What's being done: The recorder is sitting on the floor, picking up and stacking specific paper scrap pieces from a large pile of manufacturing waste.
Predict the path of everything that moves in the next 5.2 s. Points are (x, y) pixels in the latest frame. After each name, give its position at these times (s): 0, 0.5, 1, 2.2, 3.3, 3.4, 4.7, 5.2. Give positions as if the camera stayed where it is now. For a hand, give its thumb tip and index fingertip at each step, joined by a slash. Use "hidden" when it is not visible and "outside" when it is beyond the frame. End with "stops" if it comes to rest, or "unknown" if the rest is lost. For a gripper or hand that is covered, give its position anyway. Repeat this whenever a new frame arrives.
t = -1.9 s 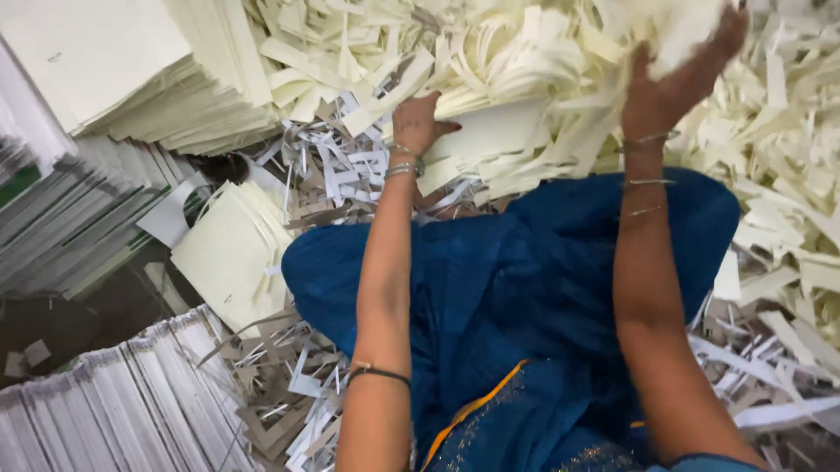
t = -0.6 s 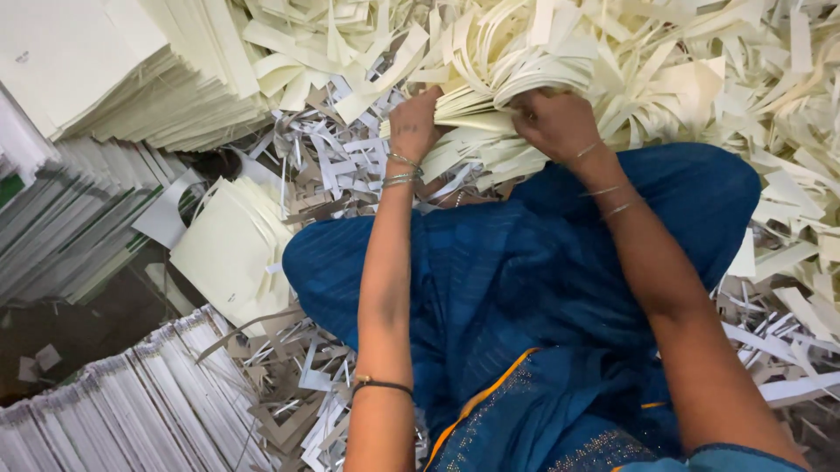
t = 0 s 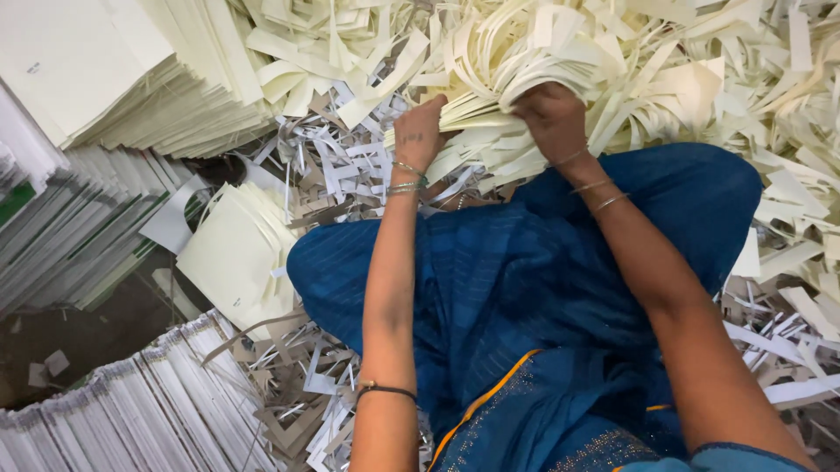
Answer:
bundle of cream paper sheets with strip edges: (499, 92) (503, 93) (500, 84) (506, 99) (487, 91) (488, 90) (498, 84) (487, 78)
right hand: (520, 107)/(524, 104) (652, 48)/(685, 41) (540, 95)/(530, 79) (520, 123)/(522, 115) (527, 99)/(522, 86) (521, 114)/(521, 106) (511, 117)/(516, 101) (510, 97)/(518, 90)

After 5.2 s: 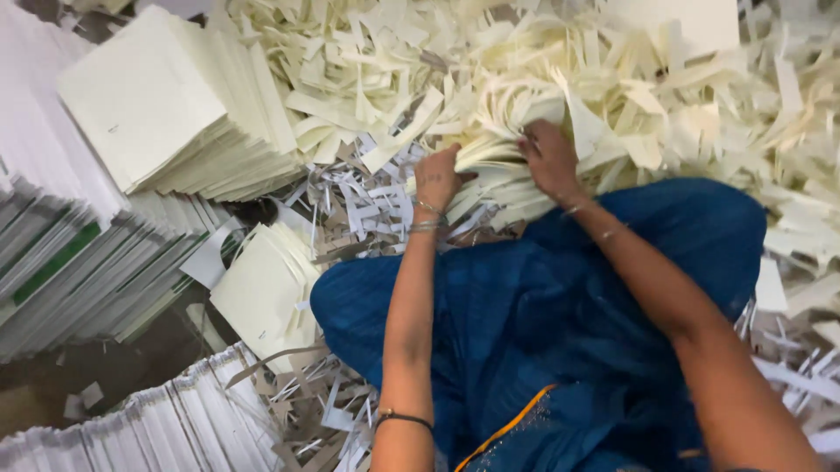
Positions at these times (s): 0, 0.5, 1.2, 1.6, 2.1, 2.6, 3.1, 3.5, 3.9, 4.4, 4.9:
bundle of cream paper sheets with strip edges: (499, 128) (512, 142) (501, 141) (502, 146) (503, 154) (501, 156) (497, 152) (493, 160) (494, 166) (495, 176) (484, 180)
left hand: (477, 176)/(460, 156) (474, 176)/(456, 151) (475, 179)/(456, 154) (478, 179)/(459, 162) (476, 184)/(459, 171) (470, 186)/(456, 167) (461, 182)/(454, 167) (453, 182)/(452, 172) (451, 180)/(453, 170) (457, 176)/(456, 172) (455, 175)/(450, 159)
right hand: (519, 143)/(527, 137) (583, 123)/(581, 118) (532, 141)/(529, 131) (526, 162)/(531, 145) (526, 152)/(528, 147) (614, 106)/(619, 89) (541, 140)/(525, 125) (530, 163)/(527, 137) (537, 161)/(525, 150) (529, 170)/(523, 161) (511, 179)/(509, 165)

